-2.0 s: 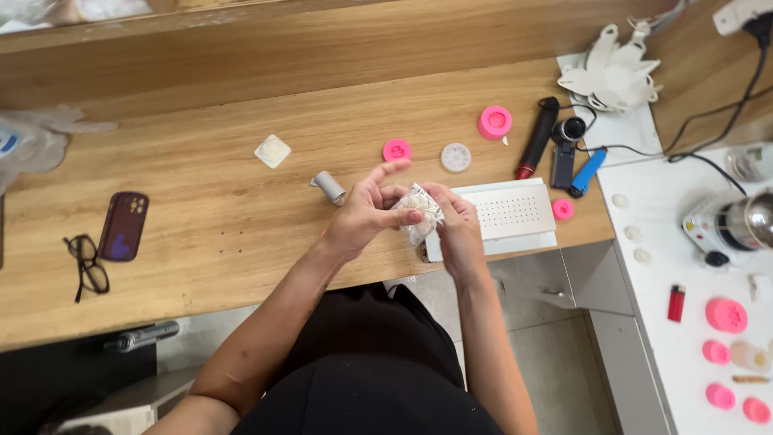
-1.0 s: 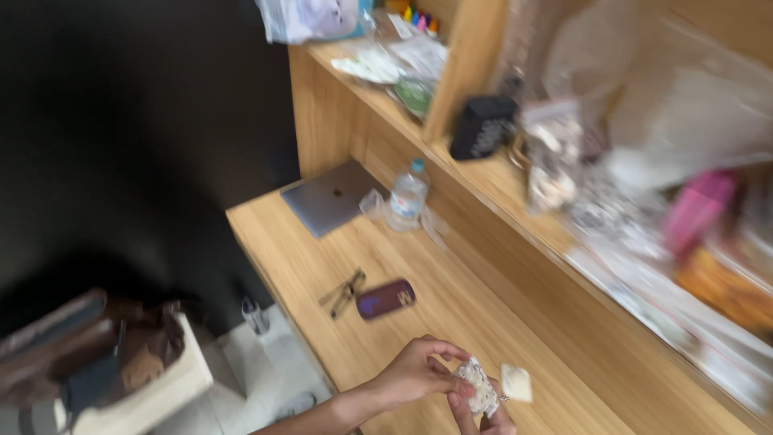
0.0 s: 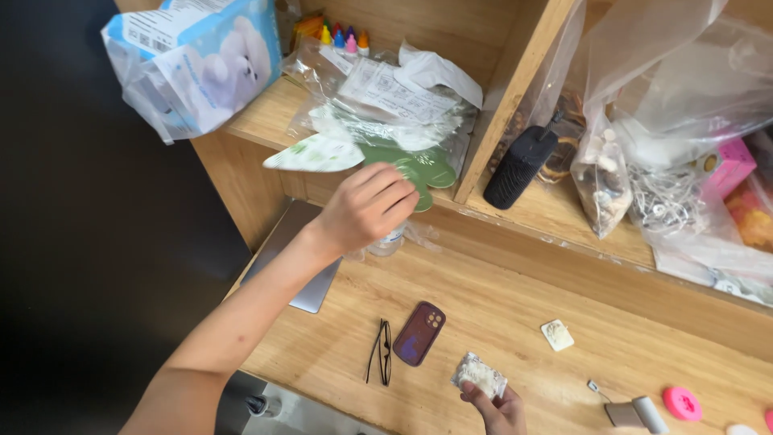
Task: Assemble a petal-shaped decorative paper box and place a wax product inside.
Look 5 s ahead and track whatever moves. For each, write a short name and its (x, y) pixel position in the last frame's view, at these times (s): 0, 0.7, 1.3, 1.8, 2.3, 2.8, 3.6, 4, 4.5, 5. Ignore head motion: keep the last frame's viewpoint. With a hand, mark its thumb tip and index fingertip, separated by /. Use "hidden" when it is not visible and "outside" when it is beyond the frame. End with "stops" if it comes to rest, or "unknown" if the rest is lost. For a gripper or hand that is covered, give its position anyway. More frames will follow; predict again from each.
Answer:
white wax flower in clear plastic bag: (479, 376) outside (508, 414) (492, 407) (498, 409) (512, 406) (511, 406) (508, 407) (508, 409) (501, 414)
green and white petal-shaped paper box: (408, 169) (470, 385) (485, 407) (477, 405) (483, 407) (491, 399) (488, 392) (491, 393) (493, 394) (487, 403)
white leaf-patterned paper box blank: (316, 152) (332, 128) hidden hidden hidden hidden hidden hidden hidden hidden
left hand: (405, 205)/(409, 198) (467, 300)/(457, 300) (493, 352)/(493, 346) (473, 345)/(475, 346) (464, 319)/(464, 308) (447, 395)/(435, 373) (444, 370)/(447, 364) (445, 374)/(443, 373) (446, 341)/(447, 339) (529, 404)/(533, 391)
right hand: (471, 386)/(472, 374) outside (502, 420)/(502, 413) (489, 414)/(488, 408) (492, 415)/(492, 410) (505, 408)/(505, 401) (504, 408)/(506, 403) (501, 409)/(503, 401) (504, 412)/(505, 402) (498, 422)/(501, 405)

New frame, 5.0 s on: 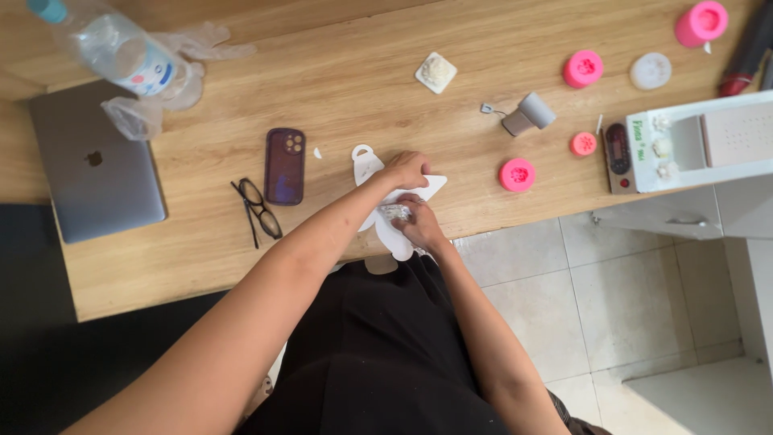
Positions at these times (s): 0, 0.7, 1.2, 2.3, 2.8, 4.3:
green and white petal-shaped paper box: (386, 208) (381, 212) (403, 214) (405, 210) (405, 210) (395, 208)
left hand: (425, 185)/(427, 169) (416, 174)/(421, 165) (408, 157)/(405, 157) (396, 161)/(395, 161) (386, 171)/(383, 171) (446, 179)/(444, 177)

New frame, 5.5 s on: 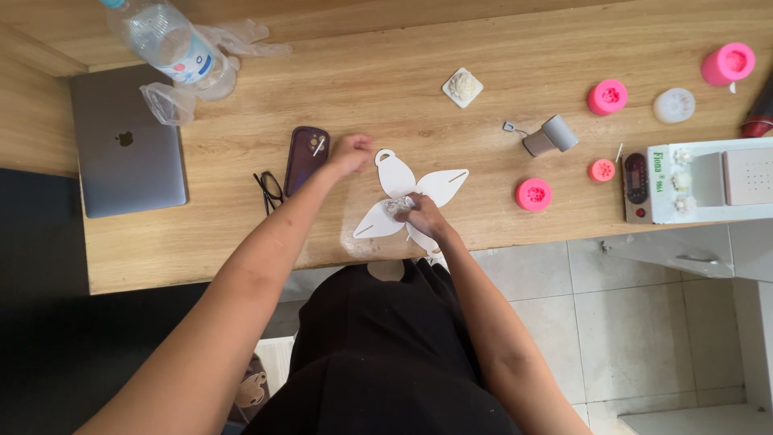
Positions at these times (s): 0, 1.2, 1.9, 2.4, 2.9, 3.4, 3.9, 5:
white wax flower in clear plastic bag: (401, 205) (406, 193) (405, 195) (406, 192) (406, 193) (407, 194) (408, 192) (435, 194)
green and white petal-shaped paper box: (406, 203) (406, 202) (403, 197) (404, 193) (404, 193) (403, 195) (408, 192) (420, 191)
thin white paper strip: hidden hidden hidden (382, 222) (366, 217) (350, 212) (334, 206) (334, 206)
left hand: (373, 151)/(372, 142) (341, 165)/(335, 149) (367, 215)/(356, 203) (380, 226)/(377, 224) (378, 220)/(373, 208) (343, 204)/(342, 194) (377, 185)/(368, 185) (407, 205)/(420, 183)
right hand: (397, 217)/(397, 204) (401, 204)/(410, 193) (401, 203)/(408, 195) (402, 196)/(408, 191) (402, 195)/(408, 189) (402, 197)/(407, 191) (402, 198)/(432, 192) (431, 203)/(443, 195)

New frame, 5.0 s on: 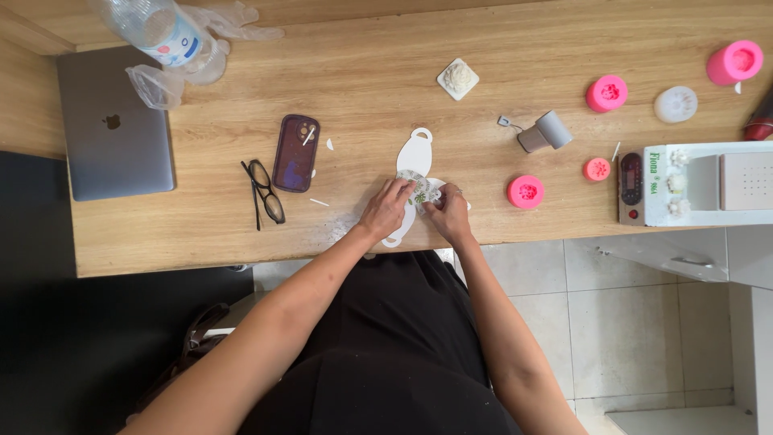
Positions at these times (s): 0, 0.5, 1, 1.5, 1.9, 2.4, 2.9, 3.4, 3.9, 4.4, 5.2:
white wax flower in clear plastic bag: (429, 193) (422, 192) (402, 190) (395, 199) (391, 201) (386, 203) (386, 203) (393, 201) (401, 199) (412, 197) (414, 194)
green and white petal-shaped paper box: (414, 190) (411, 190) (399, 191) (393, 198) (390, 197) (390, 198) (392, 205) (400, 206) (415, 204) (411, 198) (411, 195)
left hand: (400, 205)/(414, 182) (401, 203)/(420, 186) (397, 208)/(396, 195) (396, 217)/(393, 182) (390, 215)/(392, 191) (382, 167)/(361, 127) (385, 174)/(378, 148) (390, 215)/(401, 191) (408, 222)/(415, 195) (409, 206)/(414, 192) (411, 208)/(413, 206)
right hand: (425, 203)/(437, 195) (412, 200)/(428, 187) (437, 199)/(465, 182) (429, 186)/(447, 178) (387, 212)/(389, 191) (422, 226)/(446, 224) (413, 248)/(413, 258) (414, 207)/(415, 218) (417, 210)/(426, 205) (425, 204)/(421, 208) (418, 209)/(420, 203)

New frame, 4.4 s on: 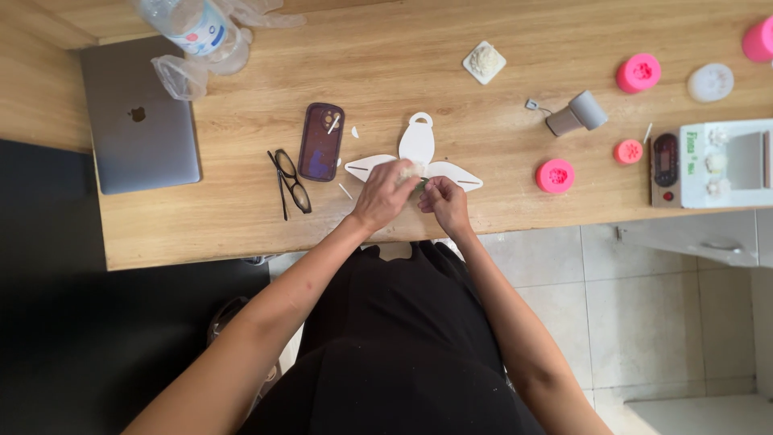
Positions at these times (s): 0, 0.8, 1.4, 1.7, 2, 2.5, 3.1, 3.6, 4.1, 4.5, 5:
green and white petal-shaped paper box: (413, 176) (414, 174) (411, 164) (407, 173) (405, 175) (405, 183) (405, 178) (410, 166) (414, 168) (415, 162) (413, 158)
left hand: (410, 183)/(415, 169) (413, 187)/(415, 185) (406, 130)/(398, 106) (411, 137)/(404, 138) (410, 140)/(406, 141) (405, 153)/(411, 146) (406, 134)/(407, 133) (407, 135)/(407, 132) (403, 149)/(412, 142) (414, 158)/(416, 153) (410, 152)/(412, 144)
right hand: (428, 183)/(425, 187) (421, 188)/(423, 182) (431, 190)/(429, 168) (428, 127)/(427, 112) (423, 127)/(419, 131) (416, 144)/(414, 140) (428, 142)/(433, 124) (420, 206)/(418, 201) (422, 157)/(426, 150) (440, 161)/(465, 146) (439, 158)/(442, 158)

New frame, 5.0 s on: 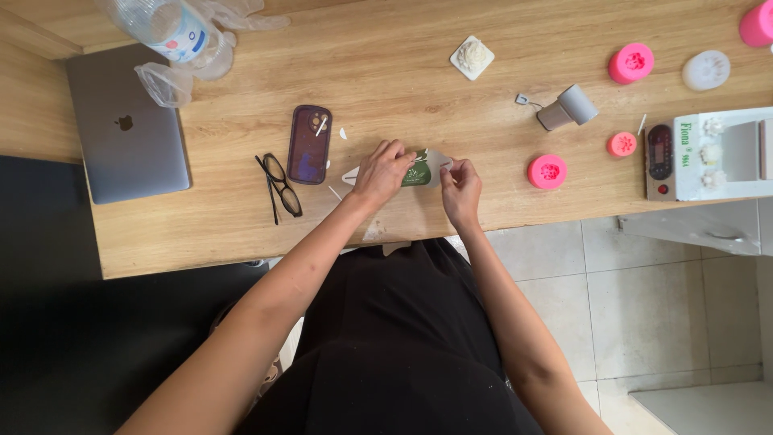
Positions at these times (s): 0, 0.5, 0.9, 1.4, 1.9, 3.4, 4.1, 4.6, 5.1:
green and white petal-shaped paper box: (417, 170) (418, 166) (419, 165) (419, 162) (418, 161) (416, 158) stops
left hand: (413, 165)/(415, 157) (409, 162)/(412, 154) (413, 158)/(423, 152) (410, 145)/(416, 149) (410, 153)/(422, 152) (415, 150)/(420, 146) (408, 145)/(419, 140) (411, 141)/(410, 140) (410, 143)/(409, 142)
right hand: (443, 169)/(445, 169) (444, 167)/(447, 167) (443, 166)/(448, 166) (436, 167)/(444, 162) (444, 163)/(459, 145) (430, 137)/(425, 131) (420, 147)/(422, 138) (420, 147)/(420, 141) (472, 146)/(492, 129)

